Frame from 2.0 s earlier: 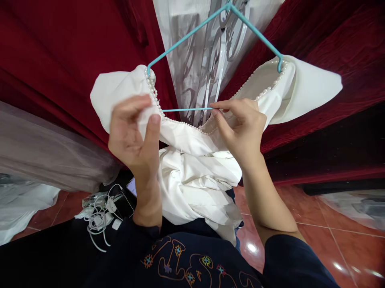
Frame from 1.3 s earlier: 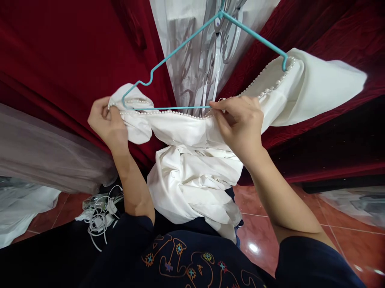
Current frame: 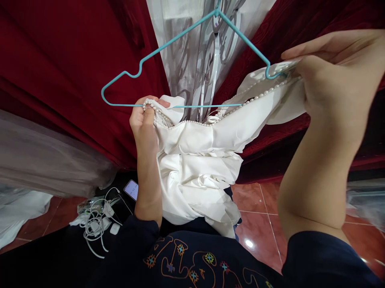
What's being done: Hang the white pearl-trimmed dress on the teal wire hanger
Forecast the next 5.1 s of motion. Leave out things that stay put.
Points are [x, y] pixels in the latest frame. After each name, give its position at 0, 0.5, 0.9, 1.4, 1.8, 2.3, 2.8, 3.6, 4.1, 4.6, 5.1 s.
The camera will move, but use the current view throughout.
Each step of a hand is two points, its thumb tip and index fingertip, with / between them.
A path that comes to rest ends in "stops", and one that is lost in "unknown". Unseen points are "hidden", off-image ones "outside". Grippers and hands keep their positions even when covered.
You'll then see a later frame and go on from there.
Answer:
white pearl-trimmed dress: [200, 156] [195, 170] [193, 172] [189, 167] [191, 169] [191, 169] [196, 169] [203, 162] [204, 157] [202, 157] [199, 160]
teal wire hanger: [202, 106] [194, 104] [203, 104] [220, 110] [222, 108] [222, 109] [225, 107] [217, 106] [211, 107] [209, 108] [205, 107]
left hand: [150, 99]/[153, 102] [149, 98]/[153, 102] [149, 113]/[149, 110] [114, 81]/[118, 55] [100, 84]/[117, 57] [109, 83]/[127, 63] [138, 68]/[155, 76] [174, 101]/[183, 106] [173, 101]/[180, 107] [174, 102]/[180, 109] [176, 106]/[184, 112]
right hand: [296, 67]/[281, 51] [303, 123]/[311, 113] [213, 115]/[212, 114] [233, 121]/[231, 120] [232, 118]/[230, 118] [228, 118]/[227, 116] [228, 119]/[227, 117] [321, 127]/[308, 142] [327, 53]/[340, 74] [287, 52]/[301, 66] [251, 93]/[259, 62]

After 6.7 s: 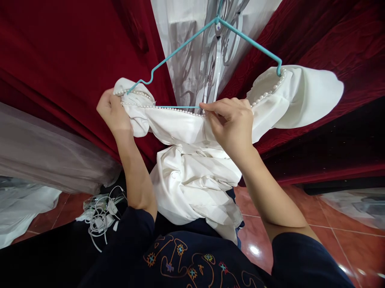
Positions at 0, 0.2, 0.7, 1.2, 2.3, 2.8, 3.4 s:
white pearl-trimmed dress: [196, 156] [196, 160] [197, 159] [198, 159] [195, 172] stops
teal wire hanger: [199, 107] [198, 108] [193, 103] [192, 107] [197, 104] [226, 108] [226, 110]
left hand: [114, 99]/[120, 96] [127, 118]/[132, 121] [153, 101]/[152, 98] [149, 102]/[150, 104] [155, 106]/[156, 106] [111, 98]/[97, 93] [113, 46]/[129, 47]
right hand: [208, 110]/[200, 109] [207, 111]/[199, 109] [208, 116]/[200, 104] [267, 90]/[259, 81] [220, 106]/[211, 103] [242, 109]/[235, 106] [237, 110]/[230, 108]

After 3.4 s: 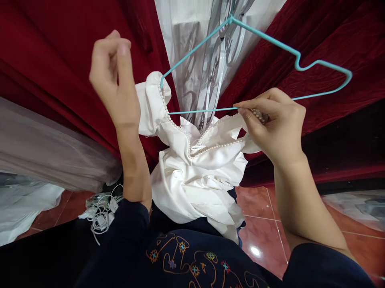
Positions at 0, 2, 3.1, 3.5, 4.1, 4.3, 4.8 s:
white pearl-trimmed dress: [197, 168] hidden [199, 160] [198, 156] [204, 158] [207, 158] [203, 157]
teal wire hanger: [229, 109] [216, 108] [204, 110] [204, 109] stops
left hand: [119, 46]/[135, 47] [188, 103]/[191, 113] [167, 100]/[151, 74] [116, 94]/[114, 88] [154, 103]/[157, 106] stops

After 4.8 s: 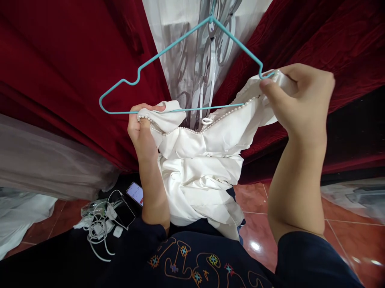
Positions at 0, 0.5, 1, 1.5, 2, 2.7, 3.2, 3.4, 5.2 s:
white pearl-trimmed dress: [200, 160] [199, 163] [195, 173] [188, 169] [192, 172] [194, 166] [193, 167] [194, 169] [203, 159]
teal wire hanger: [199, 109] [193, 107] [197, 107] [220, 110] [218, 109] [217, 109] [218, 110] [217, 110] [213, 111]
left hand: [146, 109]/[149, 112] [145, 111]/[147, 110] [150, 115]/[152, 114] [111, 93]/[103, 80] [107, 105]/[113, 91] [121, 56]/[129, 35] [151, 60]/[159, 42] [145, 80]/[163, 92] [184, 103]/[190, 114]

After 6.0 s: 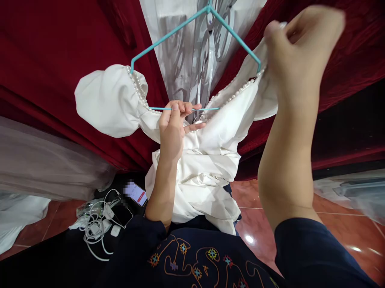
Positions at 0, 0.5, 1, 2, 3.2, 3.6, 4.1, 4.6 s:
white pearl-trimmed dress: [202, 158] [198, 161] [194, 161] [190, 162] [194, 165] [190, 170] [189, 169] [190, 166]
teal wire hanger: [206, 109] [197, 106] [198, 107] [195, 107] [186, 107] [192, 106] [218, 106] [218, 106]
left hand: [179, 100]/[185, 111] [186, 110]/[193, 105] [154, 96]/[137, 72] [144, 120]/[141, 110] [144, 106]/[148, 107] [147, 100]/[148, 103] [107, 114]/[106, 117] [142, 74]/[139, 50]
right hand: [273, 31]/[286, 50] [206, 110]/[199, 107] [208, 112]/[202, 111] [208, 110]/[202, 111] [296, 100]/[293, 97] [209, 105]/[204, 102] [228, 109]/[224, 108] [227, 107]/[224, 109]

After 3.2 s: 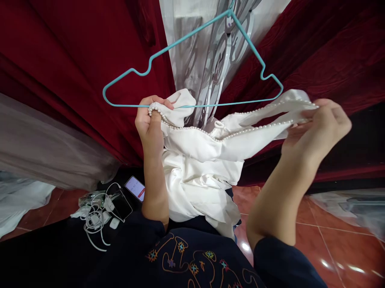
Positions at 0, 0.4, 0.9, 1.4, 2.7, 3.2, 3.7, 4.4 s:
white pearl-trimmed dress: [200, 164] [196, 169] [195, 167] [197, 165] hidden hidden [209, 155] [200, 161]
teal wire hanger: [199, 106] [204, 105] [229, 107] [229, 107] [236, 110] [227, 107] [221, 107] [215, 104]
left hand: [158, 102]/[161, 104] [161, 96]/[161, 100] [120, 107]/[119, 110] [157, 71]/[157, 47] [190, 101]/[189, 103] [186, 99]/[186, 101] [187, 100]/[186, 103] [161, 108]/[174, 107]
right hand: [310, 108]/[307, 104] [221, 106]/[216, 103] [239, 111]/[235, 110] [239, 109]/[235, 111] unknown

